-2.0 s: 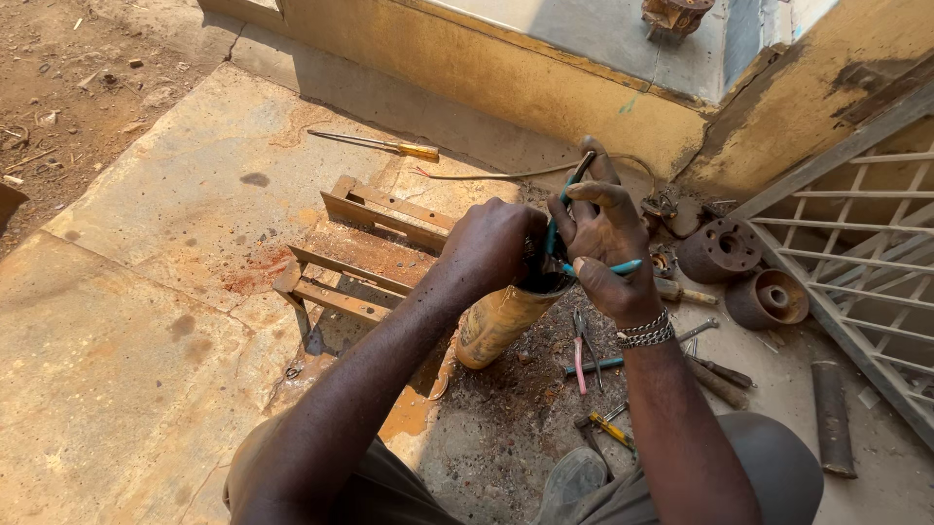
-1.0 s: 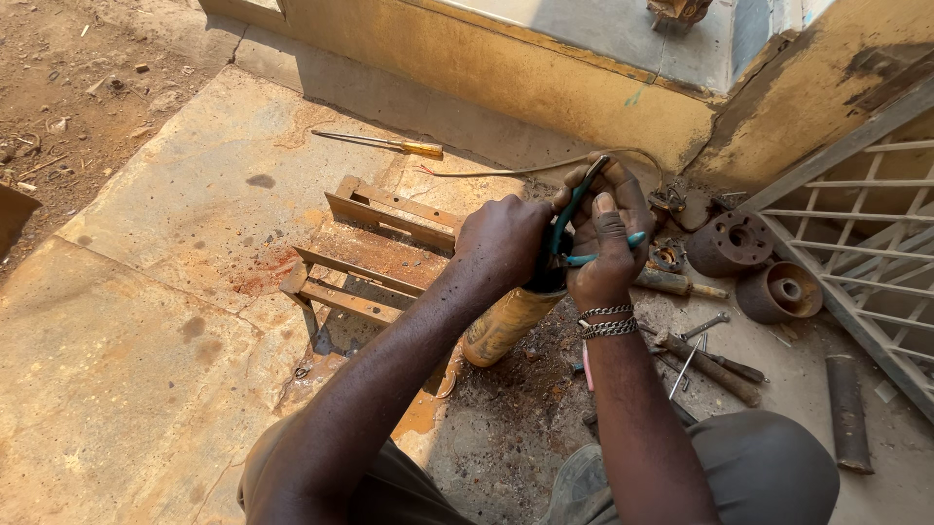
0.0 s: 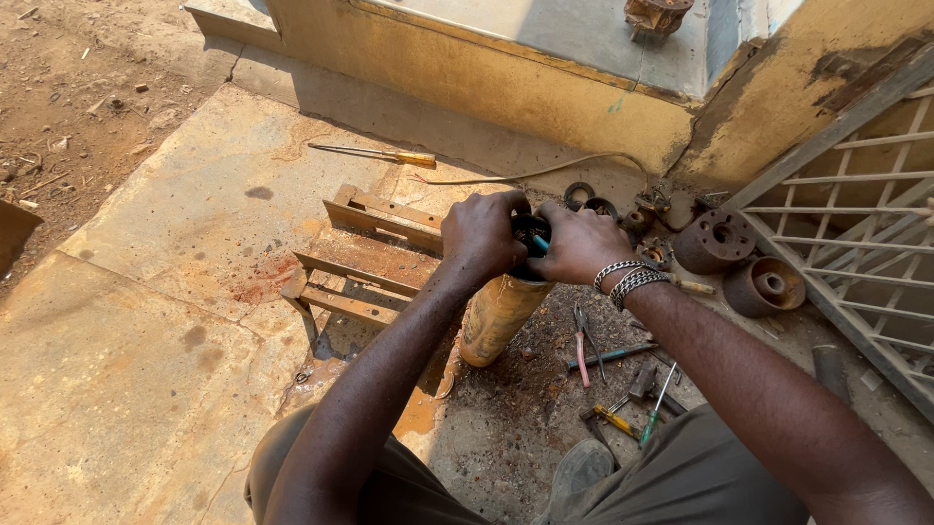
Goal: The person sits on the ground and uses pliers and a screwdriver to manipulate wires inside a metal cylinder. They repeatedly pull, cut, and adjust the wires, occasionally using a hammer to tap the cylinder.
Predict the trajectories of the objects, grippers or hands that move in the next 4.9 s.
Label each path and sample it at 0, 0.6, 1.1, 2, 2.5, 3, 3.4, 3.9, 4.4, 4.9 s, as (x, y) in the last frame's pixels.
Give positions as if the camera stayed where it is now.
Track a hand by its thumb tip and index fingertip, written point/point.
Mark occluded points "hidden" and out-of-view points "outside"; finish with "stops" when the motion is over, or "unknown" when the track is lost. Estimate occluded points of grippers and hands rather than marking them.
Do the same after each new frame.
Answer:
teal-handled cutting pliers: (537, 241) (547, 236) (556, 230) (561, 263) (558, 252) (552, 254) (553, 248) stops
yellow metal cylinder with wires: (505, 303) (506, 302) (521, 273) (540, 260) (544, 256) (535, 262) (544, 268) (544, 259) (542, 262) (538, 266)
right hand: (520, 268)/(543, 221) (545, 260)/(518, 219) (546, 242)/(521, 205) (548, 272)/(534, 247) (543, 263)/(529, 234) (540, 262)/(525, 241) (532, 258)/(531, 240) (537, 256)/(529, 233) stops

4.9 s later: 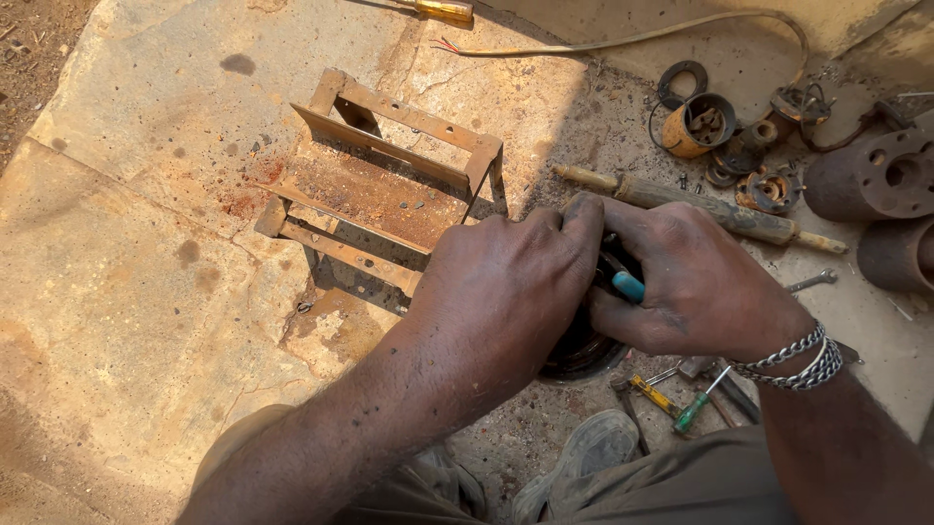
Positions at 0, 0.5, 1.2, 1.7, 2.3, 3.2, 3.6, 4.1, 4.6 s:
teal-handled cutting pliers: (623, 281) (727, 268) (744, 445) (668, 465) (583, 437) (555, 365) (590, 320) (812, 512) (585, 251)
yellow metal cylinder with wires: (582, 347) (531, 331) (522, 340) (582, 289) (511, 308) (503, 303) (505, 311) (523, 293) (505, 328)
left hand: (557, 301)/(569, 209) (529, 306)/(560, 232) (556, 293)/(574, 296) (537, 318)/(533, 282) (528, 297)/(537, 248) (550, 295)/(548, 244) (550, 288)/(549, 243) (533, 276)/(542, 219) (539, 271)/(559, 175)
right hand: (592, 305)/(585, 243) (704, 240)/(771, 191) (800, 466)/outside (714, 509)/outside (602, 474)/(614, 469) (592, 384)/(706, 286) (625, 303)/(679, 162) outside (560, 307)/(598, 204)

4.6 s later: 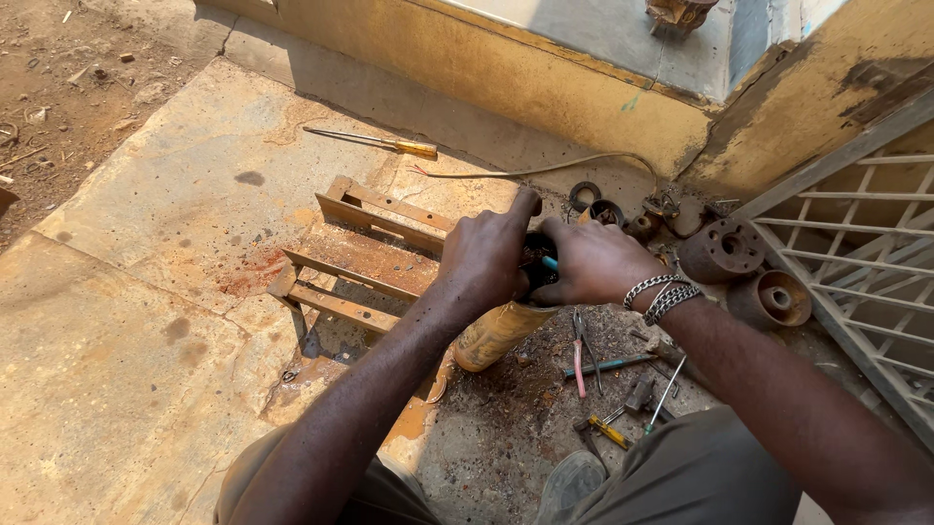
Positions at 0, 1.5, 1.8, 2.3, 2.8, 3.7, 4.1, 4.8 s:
teal-handled cutting pliers: (547, 262) (533, 265) (625, 282) (627, 274) (629, 271) (634, 282) (709, 268) (613, 286)
yellow metal cylinder with wires: (502, 318) (510, 349) (531, 315) (556, 297) (557, 302) (515, 322) (516, 326) (494, 354)
left hand: (522, 273)/(531, 206) (507, 296)/(494, 259) (523, 301)/(521, 232) (537, 309)/(525, 317) (543, 300)/(527, 303) (501, 314)/(526, 294) (531, 309)/(536, 275) (622, 260)/(626, 222)
right hand: (538, 300)/(550, 236) (524, 302)/(520, 259) (585, 253)/(580, 243) (619, 247)/(636, 233) (615, 256)/(634, 256) (631, 273)/(621, 261) (724, 269)/(718, 210) (635, 282)/(660, 245)

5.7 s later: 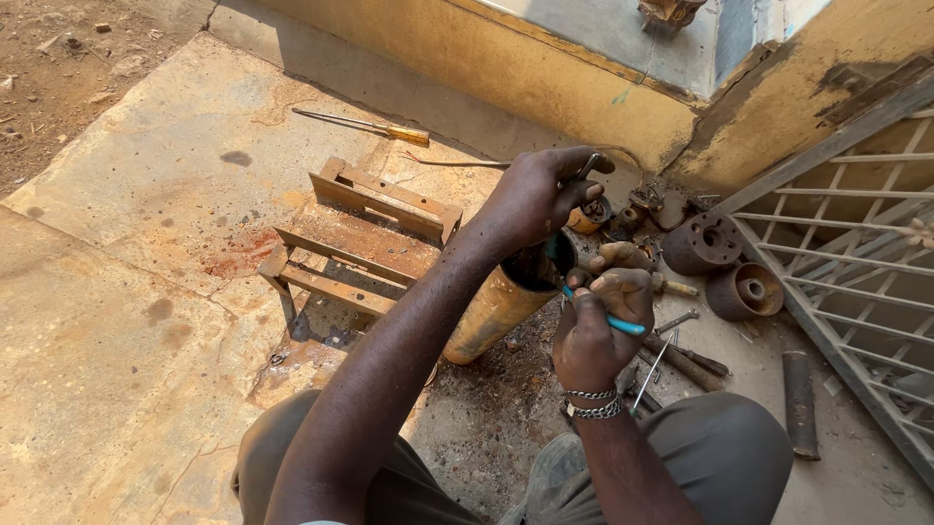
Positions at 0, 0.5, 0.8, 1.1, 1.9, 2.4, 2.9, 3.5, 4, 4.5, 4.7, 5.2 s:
teal-handled cutting pliers: (572, 284) (619, 304) (612, 294) (605, 269) (574, 279) (572, 277) (553, 265) (528, 252) (542, 248) (553, 266) stops
yellow metal cylinder with wires: (501, 303) (501, 303) (501, 303) (504, 304) (510, 306) (516, 317) (509, 312) (501, 314) (509, 294) (528, 288) stops
left hand: (604, 190)/(612, 165) (613, 318)/(583, 169) (624, 305)/(591, 183) (639, 279)/(630, 218) (518, 270)/(533, 241) (514, 277)/(518, 240) (505, 252)/(512, 228) (503, 248)/(512, 225) (501, 282)/(534, 215) (521, 292)/(541, 208) (516, 293)/(542, 210) (528, 284)/(547, 202)
right hand: (582, 294)/(601, 288) (588, 234)/(592, 182) (587, 245)/(571, 218) (618, 238)/(591, 225) (545, 274)/(537, 260) (546, 270)/(540, 258) (531, 287)/(536, 215) (537, 271)/(522, 233) (531, 269)/(531, 237) (535, 275)/(539, 250) stops

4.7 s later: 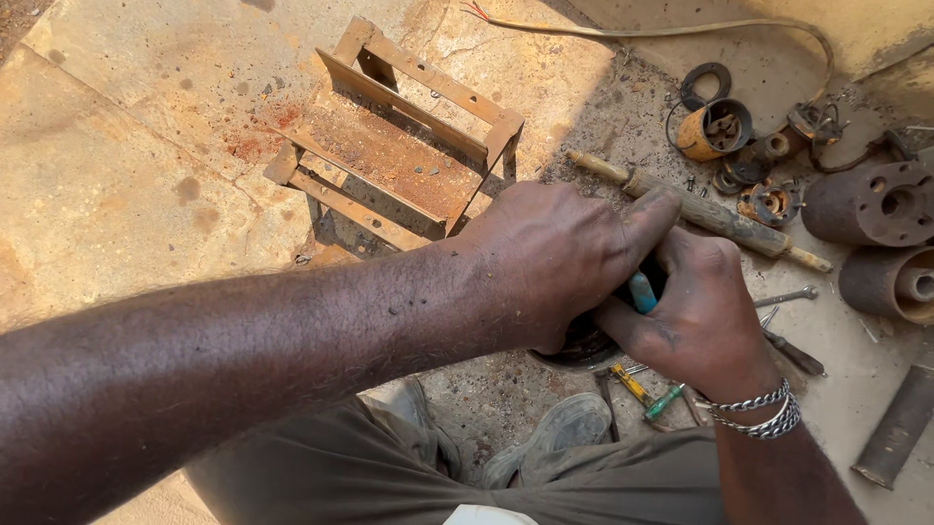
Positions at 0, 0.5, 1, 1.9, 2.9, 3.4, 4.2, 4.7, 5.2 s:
teal-handled cutting pliers: (641, 290) (641, 289) (717, 300) (653, 408) (631, 363) (622, 353) (644, 390) (636, 392) (792, 372)
yellow metal cylinder with wires: (578, 341) (585, 351) (566, 350) (504, 414) (504, 414) (504, 414) (504, 414) (513, 387) (519, 366)
left hand: (570, 320)/(647, 200) (592, 309)/(660, 188) (605, 299)/(662, 215) (718, 278)/(753, 238) (685, 262)/(729, 223) (671, 248)/(716, 178) (665, 432)/(644, 183) (675, 406)/(677, 337) (516, 353)/(612, 222)
right hand: (600, 298)/(618, 260) (599, 296)/(617, 257) (670, 242)/(660, 177) (684, 465)/(722, 442) (662, 430)/(684, 410) (659, 429)/(668, 418) (593, 358)/(668, 195) (608, 310)/(654, 274) (877, 319)/outside

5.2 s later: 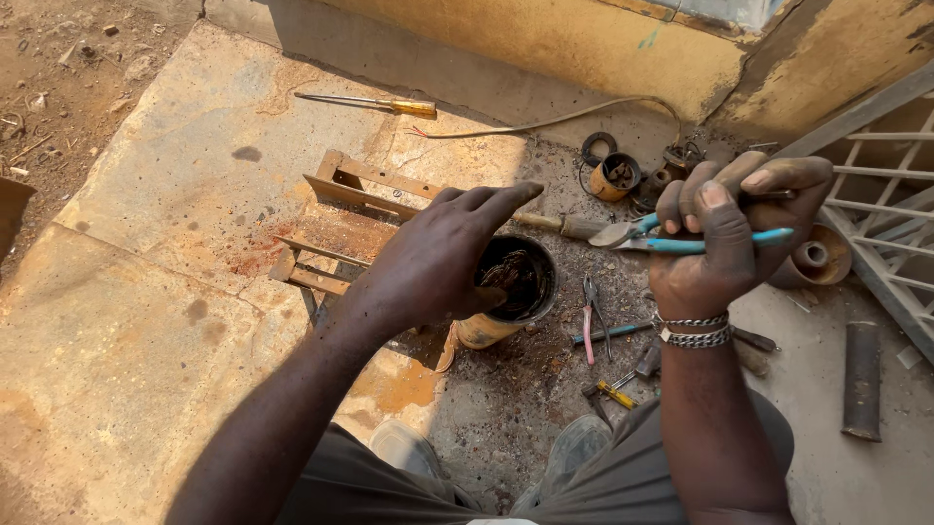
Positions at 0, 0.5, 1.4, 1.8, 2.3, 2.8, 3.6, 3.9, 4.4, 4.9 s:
teal-handled cutting pliers: (674, 236) (614, 274) (603, 283) (596, 274) (671, 235) (666, 200) (653, 336) (677, 304) (670, 253) (565, 254)
yellow metal cylinder with wires: (505, 295) (545, 298) (530, 280) (524, 278) (505, 279) (504, 271) (513, 288) (514, 280) (520, 277) (532, 260)
left hand: (503, 298)/(541, 178) (536, 266)/(542, 225) (511, 284)/(542, 226) (511, 262)/(548, 224) (514, 248)/(546, 205) (508, 247)/(544, 206) (515, 264)/(540, 253) (503, 246)/(518, 234) (518, 263)/(528, 251) (525, 261)/(526, 251)
right hand: (703, 184)/(740, 188) (575, 255)/(587, 247) (571, 259)/(583, 258) (560, 268)/(576, 233) (604, 304)/(506, 282) (599, 281)/(551, 273) (682, 280)/(704, 255) (727, 253)/(742, 254) (702, 260)/(745, 165) (566, 290)/(620, 232)

